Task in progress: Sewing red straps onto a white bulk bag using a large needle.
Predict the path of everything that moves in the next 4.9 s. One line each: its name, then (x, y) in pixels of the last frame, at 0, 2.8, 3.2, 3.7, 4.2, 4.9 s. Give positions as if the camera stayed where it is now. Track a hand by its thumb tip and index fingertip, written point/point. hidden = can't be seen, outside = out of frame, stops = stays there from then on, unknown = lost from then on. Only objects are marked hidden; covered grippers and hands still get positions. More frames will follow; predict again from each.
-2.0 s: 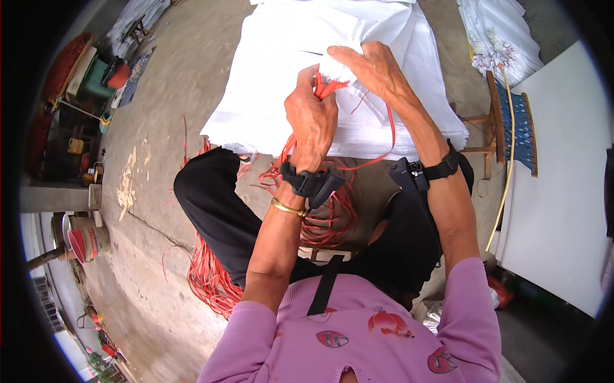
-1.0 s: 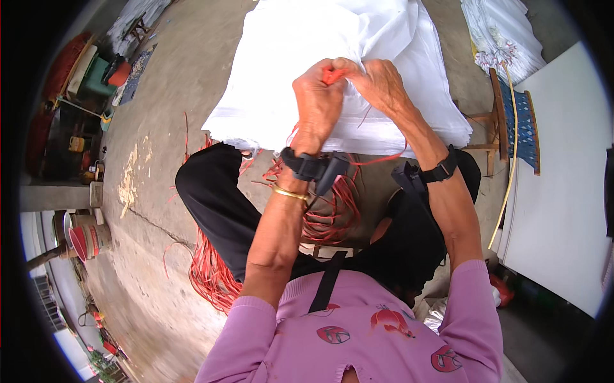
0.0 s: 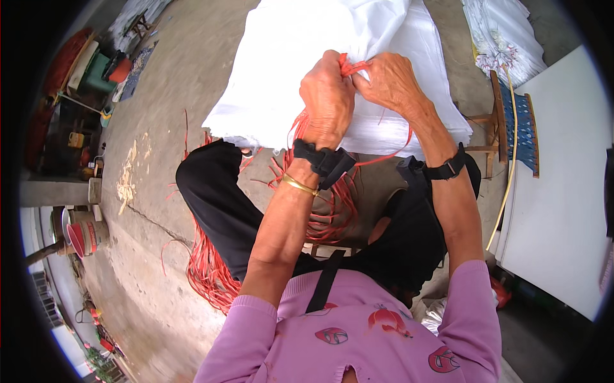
bundle of red straps: (324, 203) (324, 175) (305, 164) (306, 170) (275, 165) (292, 177)
long bamboo stick: (515, 158) (511, 145) (492, 124) outside outside outside
white woven bag: (355, 34) outside outside hidden outside outside
single red strap: (401, 148) (369, 162) (371, 108) outside outside outside
left hand: (341, 71)/(343, 63) (285, 64)/(285, 73) (267, 20)/(271, 22) (264, 43)/(268, 43) (260, 108)/(265, 110) (273, 104)/(279, 105)
right hand: (355, 74)/(377, 77) (492, 217)/(493, 216) (529, 290)/(524, 287) (460, 0)/(458, 5) outside (485, 54)/(483, 33)

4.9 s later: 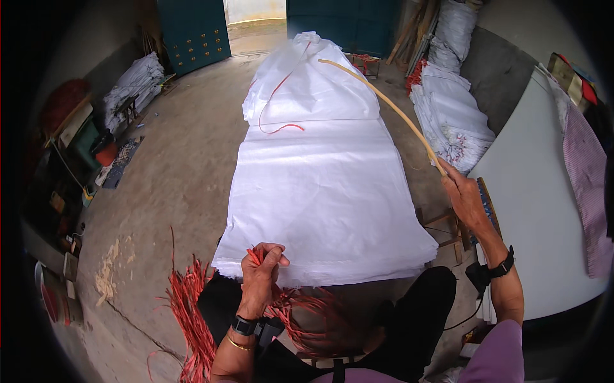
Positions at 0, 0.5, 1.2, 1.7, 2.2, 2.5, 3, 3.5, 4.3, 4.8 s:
bundle of red straps: (305, 311) (290, 302) (314, 308) (317, 318) (303, 314) (304, 312) (316, 311) (309, 310) (329, 315) (330, 313)
large metal needle: hidden hidden hidden hidden (313, 265) (326, 267) (377, 232) (366, 239) (347, 251) (350, 247)
long bamboo stick: (393, 105) (334, 79) (454, 167) (487, 234) stops
white woven bag: (309, 84) (296, 79) (323, 107) hidden hidden hidden hidden hidden hidden hidden
single red strap: hidden hidden hidden hidden hidden (305, 274) (359, 270) (318, 298) (333, 294) (329, 287)
left hand: (282, 250)/(287, 251) (279, 263)/(284, 265) (273, 242)/(281, 244) (299, 215)/(313, 218) (271, 221)/(281, 222) (263, 217)/(272, 218) (292, 234)/(302, 235) (297, 234)/(306, 238) (338, 255)/(340, 258) (313, 244)/(318, 244)
right hand: (447, 178)/(445, 159) (362, 102)/(359, 101) (479, 231)/(481, 225) (460, 250)/(452, 253) (311, 283)/(311, 276) (321, 280)/(320, 280) (363, 238)/(361, 245) (345, 275)/(340, 282) (356, 254)/(357, 257) (352, 259)/(346, 250)

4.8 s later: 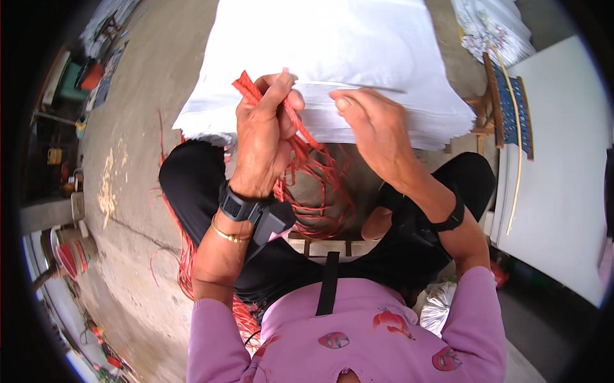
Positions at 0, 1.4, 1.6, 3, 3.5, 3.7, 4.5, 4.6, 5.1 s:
bundle of red straps: (312, 182) (336, 186) (336, 184) (340, 199) (334, 204) (338, 198) (321, 194) (320, 196) (306, 191)
large metal needle: (345, 86) (403, 85) (433, 51) (371, 53) (378, 59) (388, 52) (343, 62) (337, 74) (313, 56)
white woven bag: (321, 48) (338, 45) (340, 38) (320, 30) (320, 35) (321, 32) (309, 31) (302, 34) (298, 31)
single red strap: (312, 142) (431, 134) (436, 129) (408, 153) (405, 126) (417, 138) (393, 136) (399, 141) (375, 132)
left hand: (289, 78)/(298, 81) (377, 89)/(364, 90) (373, 63)/(360, 65) (367, 63)/(361, 79) (399, 91)/(406, 80) (359, 89)/(363, 80) (283, 79)/(283, 69) (298, 78)/(300, 69) (262, 70)/(254, 65)
right hand: (346, 102)/(340, 92) (419, 87)/(433, 93) (443, 67)/(455, 80) (394, 75)/(393, 73) (410, 69)/(414, 90) (421, 67)/(421, 84) (371, 64)/(395, 83) (359, 72)/(385, 81) (340, 57)/(374, 79)

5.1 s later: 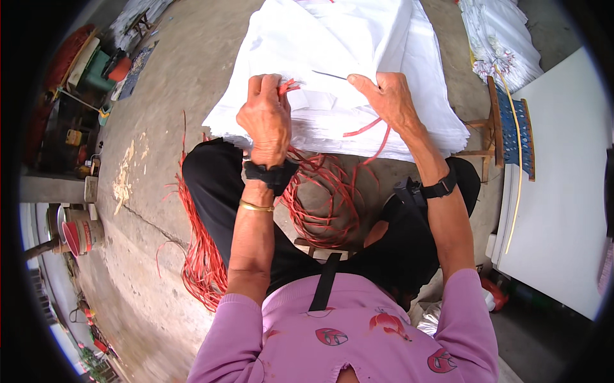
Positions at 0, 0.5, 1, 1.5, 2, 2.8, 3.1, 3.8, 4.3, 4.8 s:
bundle of red straps: (317, 191) (310, 195) (314, 194) (324, 195) (319, 197) (324, 197) (322, 196) (326, 200) (324, 196) (327, 185)
large metal needle: (333, 76) (323, 58) (320, 54) (316, 50) (316, 75) hidden hidden (329, 48) (330, 77) hidden
white woven bag: (321, 53) (299, 51) (304, 48) (317, 40) (315, 43) (326, 46) (325, 47) (336, 36) (337, 40) (359, 35)
single red strap: (382, 146) (375, 142) (382, 140) (380, 138) (374, 139) (381, 141) (384, 145) (379, 132) (379, 142) (386, 129)
left hand: (289, 83)/(283, 78) (340, 92)/(339, 86) (319, 85)/(320, 78) (319, 78)/(309, 60) (286, 77)/(285, 68) (287, 85)/(288, 74) (305, 85)/(309, 71) (346, 86)/(338, 78) (305, 77)/(302, 71) (339, 64)/(345, 48)
right hand: (355, 78)/(384, 99) (343, 59)/(357, 89) (345, 59)/(364, 90) (340, 54)/(354, 80) (336, 70)/(370, 86) (343, 68)/(368, 82) (342, 78)/(365, 84) (350, 49)/(368, 75) (351, 73)/(375, 83) (373, 44)/(371, 48)

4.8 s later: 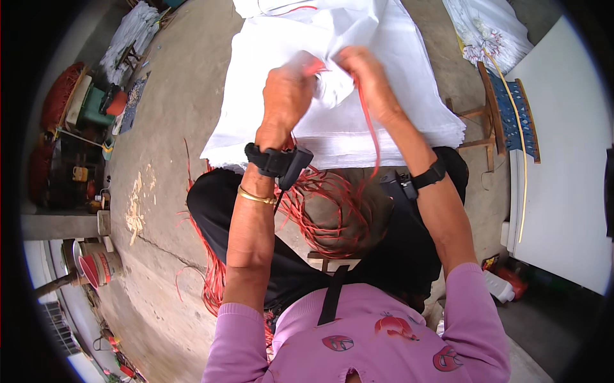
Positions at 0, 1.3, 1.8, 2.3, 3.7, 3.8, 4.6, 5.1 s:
bundle of red straps: (324, 203) (371, 155) (322, 192) (305, 177) (289, 165) (292, 160) (288, 180) (308, 183)
long bamboo stick: (523, 144) (523, 144) (523, 144) (523, 144) outside outside outside (516, 147)
white woven bag: (331, 48) (299, 65) (312, 26) (316, 28) outside outside outside hidden
single red strap: (374, 139) hidden (320, 66) (362, 201) outside outside outside hidden
left hand: (317, 81)/(320, 64) (366, 63)/(362, 60) (302, 71)/(301, 72) (255, 88)/(253, 92) (232, 38)/(228, 34) (231, 45)/(226, 40) (260, 100)/(264, 98) (287, 68)/(299, 66)
right hand: (347, 54)/(347, 58) (369, 60)/(361, 47) (361, 79)/(355, 90) (458, 276)/(449, 291) (478, 63)/(475, 74) (459, 27)/(457, 38) (442, 46)/(447, 52) (537, 202)/(537, 203)

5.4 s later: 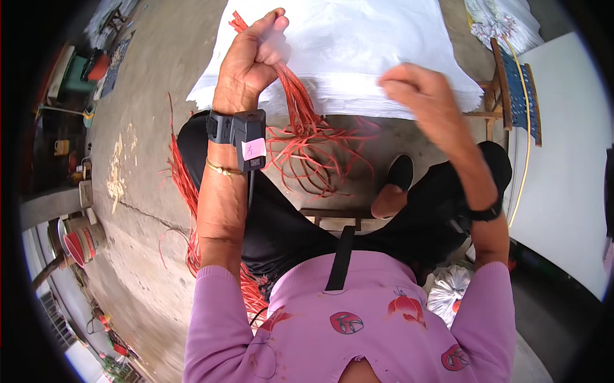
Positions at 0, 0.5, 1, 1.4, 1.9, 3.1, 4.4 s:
bundle of red straps: (307, 134) (296, 135) (304, 136) (295, 128) (301, 125) (328, 135) (349, 140)
large metal needle: hidden (322, 90) (316, 90) (367, 54) hidden hidden (415, 64)
white woven bag: (350, 43) (350, 43) (350, 43) (350, 43) (350, 43) (350, 43) (345, 29)
single red strap: hidden hidden (295, 102) (353, 93) (319, 94) (318, 121) (447, 148)
left hand: (274, 13)/(286, 10) (258, 18)/(263, 17) (267, 20)/(272, 19) (239, 19)/(254, 26) (293, 29)/(305, 26) (364, 59)/(363, 79) (379, 61)/(375, 57)
right hand: (402, 87)/(398, 88) (307, 113)/(307, 109) (302, 102)/(306, 103) (349, 70)/(352, 83) (331, 111)/(343, 122) (372, 64)/(372, 67) (435, 66)/(449, 74)

